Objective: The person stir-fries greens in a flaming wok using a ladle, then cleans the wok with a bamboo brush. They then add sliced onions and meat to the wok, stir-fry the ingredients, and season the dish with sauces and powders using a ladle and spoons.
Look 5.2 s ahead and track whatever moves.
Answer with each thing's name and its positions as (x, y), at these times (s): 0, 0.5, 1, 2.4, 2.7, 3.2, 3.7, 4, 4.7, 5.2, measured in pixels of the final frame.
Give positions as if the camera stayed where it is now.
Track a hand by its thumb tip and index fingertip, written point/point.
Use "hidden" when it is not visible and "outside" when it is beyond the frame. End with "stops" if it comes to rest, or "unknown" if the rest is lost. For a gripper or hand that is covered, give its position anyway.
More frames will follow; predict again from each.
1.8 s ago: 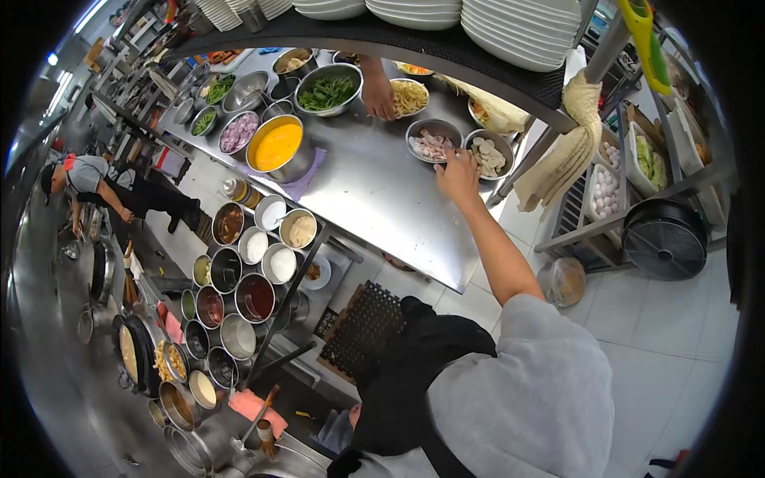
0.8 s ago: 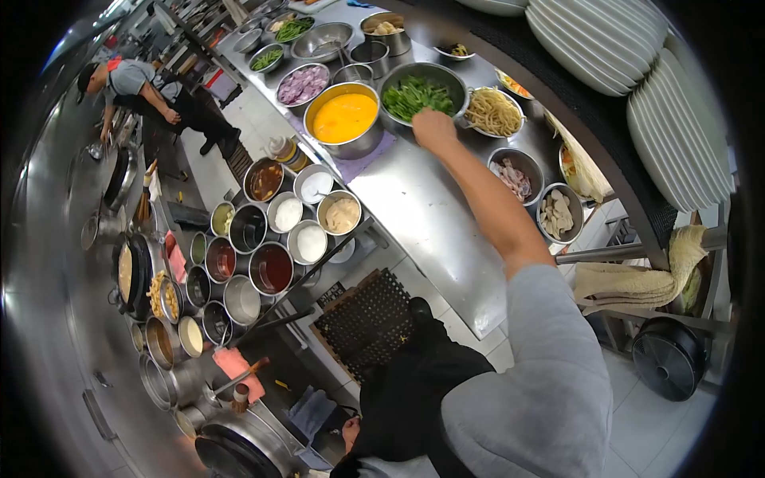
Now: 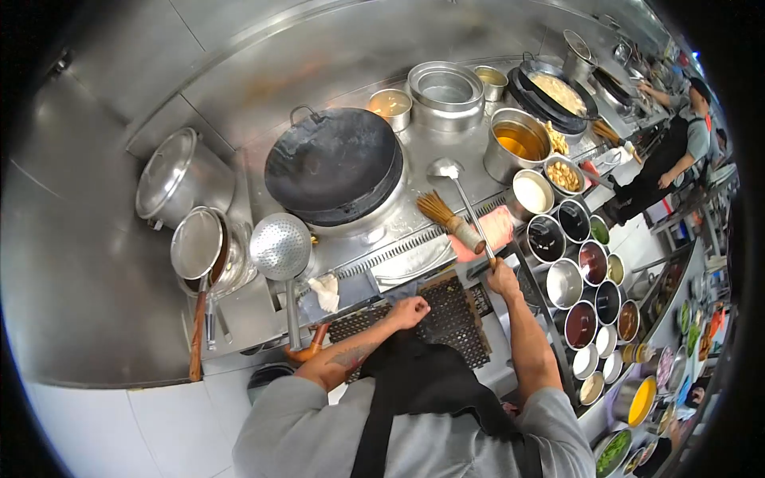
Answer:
long steel ladle with wooden grip: (466, 204) (541, 160) (504, 143) hidden (490, 233) stops
steel colander bowl: hidden hidden hidden (608, 442) outside (591, 402) (462, 238) (341, 128) (584, 245) (619, 444)
leafy greens: hidden hidden hidden (608, 443) outside (563, 380) (429, 223) (317, 129) hidden hidden
left hand: (429, 309)/(424, 305) (477, 290)/(466, 270) (477, 280)/(468, 271) (523, 370)/(520, 363) (475, 288)/(465, 270) (561, 368)/(555, 363) (407, 251)/(418, 253) (307, 140)/(293, 114) (536, 261)/(534, 247) (599, 440)/(579, 450)
right hand: (491, 271)/(497, 261) (542, 214)/(545, 220) (538, 194)/(524, 196) (596, 467)/(594, 469) outside (594, 424)/(597, 419) (557, 321)/(561, 304) (514, 329)/(517, 319) (544, 400)/(550, 388) (534, 452)/(539, 443)

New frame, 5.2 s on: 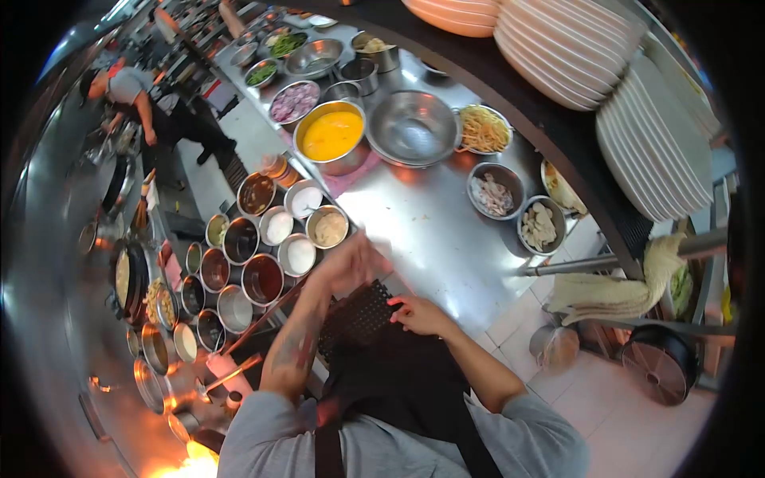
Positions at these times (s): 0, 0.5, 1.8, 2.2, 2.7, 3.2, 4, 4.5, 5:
long steel ladle with wooden grip: (224, 379) (227, 379) (167, 303) (164, 395) (225, 471) (219, 451) (218, 443) (234, 463) outside
small metal spoon: hidden hidden hidden hidden hidden (303, 215) (334, 237) (309, 262) (277, 317)
left hand: (360, 226)/(385, 247) (235, 369)/(248, 356) (330, 418)/(336, 418) (263, 452)/(264, 448) (217, 450)/(219, 440) (231, 446)/(239, 451) (226, 438)/(233, 444) (249, 467)/(255, 471) outside
right hand: (395, 317)/(389, 304) (285, 336)/(283, 325) (198, 307)/(199, 304) (191, 390)/(190, 386) (234, 460)/(234, 453) (313, 219)/(328, 213) (346, 228)/(345, 227) (311, 255)/(316, 257) (190, 446)/(192, 441)

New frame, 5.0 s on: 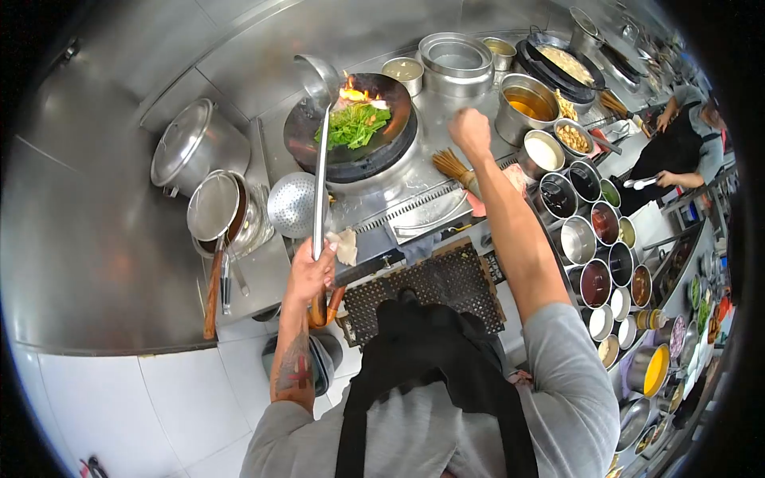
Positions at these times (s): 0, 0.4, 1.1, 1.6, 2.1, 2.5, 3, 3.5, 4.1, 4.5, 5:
long steel ladle with wooden grip: (320, 185) (372, 210) (500, 173) (547, 126) (466, 86) (371, 129) (409, 117) (387, 107) (387, 120) (403, 113) (380, 105)
leafy greens: (354, 125) (354, 125) (354, 125) (354, 125) (354, 125) (354, 125) (349, 141) (328, 107) (330, 99) (333, 137) (307, 89)
white cloth: (344, 246) (344, 246) (344, 246) (341, 238) (330, 218) (360, 166) (375, 167) (367, 165) (378, 186) (360, 174) (365, 169)
small metal spoon: (590, 318) (569, 285) hidden hidden hidden hidden hidden hidden hidden hidden hidden
left hand: (335, 246)/(328, 251) (385, 264)/(379, 270) (497, 247)/(493, 235) (353, 236)/(336, 249) (338, 210)/(341, 209) (355, 155)/(368, 153) (368, 144)/(371, 146) (366, 154)/(369, 156) (375, 177)/(381, 175) (353, 161)/(360, 160) (365, 160)/(366, 161)
right hand: (459, 119)/(461, 122) (586, 302)/(580, 299) (515, 272)/(517, 261) (550, 158)/(550, 167) (509, 124)/(497, 128) (418, 156)/(423, 152) (480, 120)/(481, 112) (448, 122)/(446, 116) (429, 147)/(427, 141) (472, 99)/(483, 97) (450, 125)/(452, 118)

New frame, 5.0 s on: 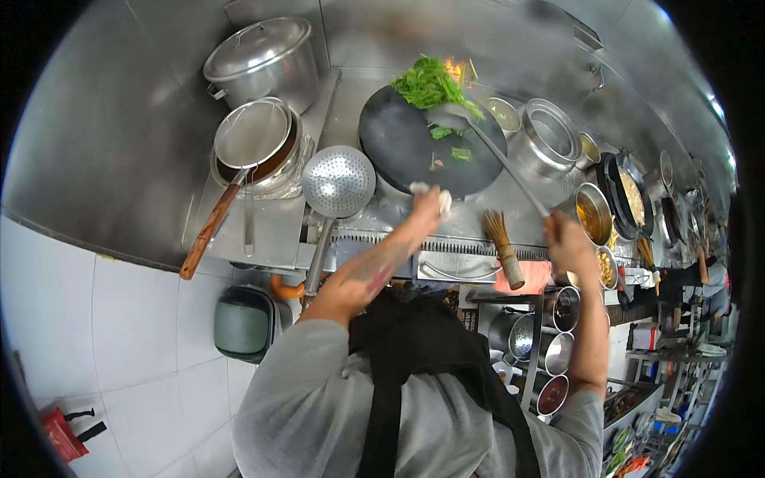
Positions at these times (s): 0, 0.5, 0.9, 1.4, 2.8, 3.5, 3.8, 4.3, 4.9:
long steel ladle with wooden grip: (502, 161) (503, 163) (494, 143) (520, 178) (536, 181) (482, 148) (473, 165) (547, 219) (564, 226)
black wok: (432, 141) (435, 131) (435, 131) (435, 136) (432, 136) (435, 133) (446, 133) (451, 151) (439, 154)
leafy greens: (435, 87) (450, 134) (450, 134) (459, 164) (441, 110) (431, 135) (439, 144) (455, 165) (448, 151)
white cloth: (436, 198) (408, 215) (435, 217) (434, 187) (439, 193) (417, 225) (441, 185) (459, 204) (439, 223)
left hand: (439, 188)/(440, 190) (414, 204)/(413, 205) (421, 204)/(441, 207) (432, 171)/(434, 172) (439, 179)/(439, 180) (412, 217)/(427, 213) (431, 167)/(443, 175) (445, 186)/(452, 190) (433, 203)/(438, 206)
right hand: (550, 227)/(554, 220) (517, 214)/(519, 213) (495, 174)/(496, 180) (558, 225)/(555, 205) (586, 232)/(585, 216) (497, 186)/(493, 192) (509, 199)/(505, 183) (598, 268)/(595, 250) (630, 277)/(627, 261)

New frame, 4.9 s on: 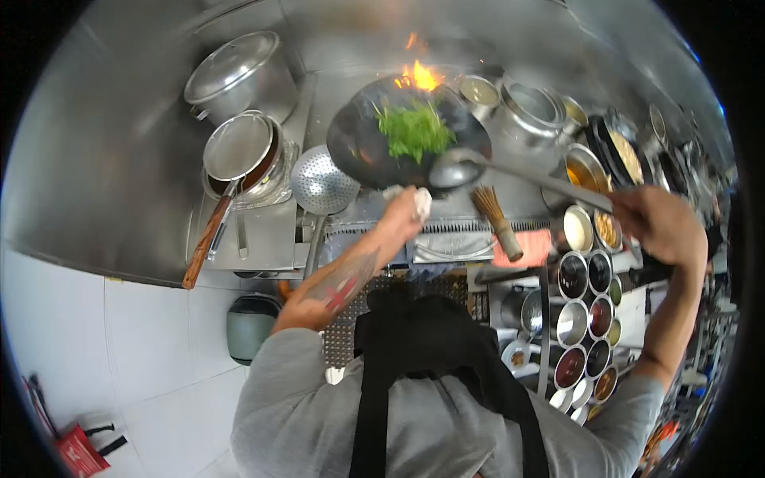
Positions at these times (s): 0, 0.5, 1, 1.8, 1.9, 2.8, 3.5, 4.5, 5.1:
long steel ladle with wooden grip: (535, 178) (469, 135) (586, 204) (572, 169) (496, 142) (492, 162) (455, 129) (462, 129) (541, 182)
black wok: (408, 134) (405, 131) (416, 117) (416, 117) (411, 117) (414, 138) (401, 136) (408, 115) (429, 131)
leafy greens: (414, 129) (400, 70) (416, 116) (416, 116) (416, 116) (393, 96) (378, 76) (392, 120) (445, 152)
white cloth: (416, 201) (425, 206) (400, 204) (391, 209) (410, 183) (425, 217) (426, 209) (392, 214) (415, 186)
left hand: (413, 184)/(418, 186) (425, 188)/(428, 190) (400, 179)/(411, 186) (385, 199)/(402, 194) (405, 169)/(422, 173) (427, 191)/(437, 193) (421, 182)/(435, 198) (388, 195)/(408, 198) (414, 166)/(420, 168)
right hand: (618, 220)/(612, 204) (507, 193)/(511, 179) (569, 257)/(566, 259) (582, 225)/(573, 218) (512, 193)/(513, 186) (503, 187)/(504, 177) (502, 169)/(502, 152) (462, 153)/(464, 159) (587, 218)/(582, 210)

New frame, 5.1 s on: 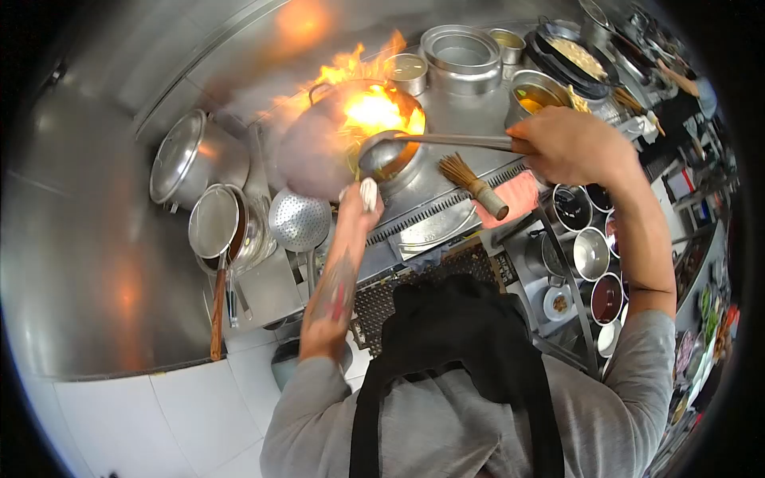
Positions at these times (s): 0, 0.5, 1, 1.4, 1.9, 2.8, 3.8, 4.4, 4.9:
long steel ladle with wooden grip: (454, 140) (408, 127) (389, 145) (384, 112) (362, 152) (387, 140) (416, 123) (399, 113) (391, 117)
black wok: (350, 139) (353, 144) (342, 137) (328, 137) (316, 136) (340, 125) (328, 147) (326, 146) (325, 133)
leafy greens: (362, 155) (332, 89) (345, 146) (336, 120) (308, 159) (354, 134) (323, 131) (300, 105) (323, 130)
white cloth: (366, 194) (384, 215) (375, 185) (367, 170) (351, 245) (365, 180) (370, 190) (374, 176) (361, 227)
left hand: (357, 176)/(363, 175) (380, 201)/(382, 198) (366, 176)/(372, 175) (359, 164)/(365, 164) (346, 237)/(356, 229) (355, 166)/(366, 166) (363, 180)/(368, 180) (374, 174)/(378, 171) (363, 213)/(370, 208)
right hand: (525, 151)/(518, 145) (453, 155)/(454, 148) (447, 158)/(446, 151) (432, 163)/(438, 154) (413, 177)/(419, 174) (443, 149)/(437, 140) (513, 113)/(516, 108) (483, 142)/(473, 120) (428, 158)/(433, 163)

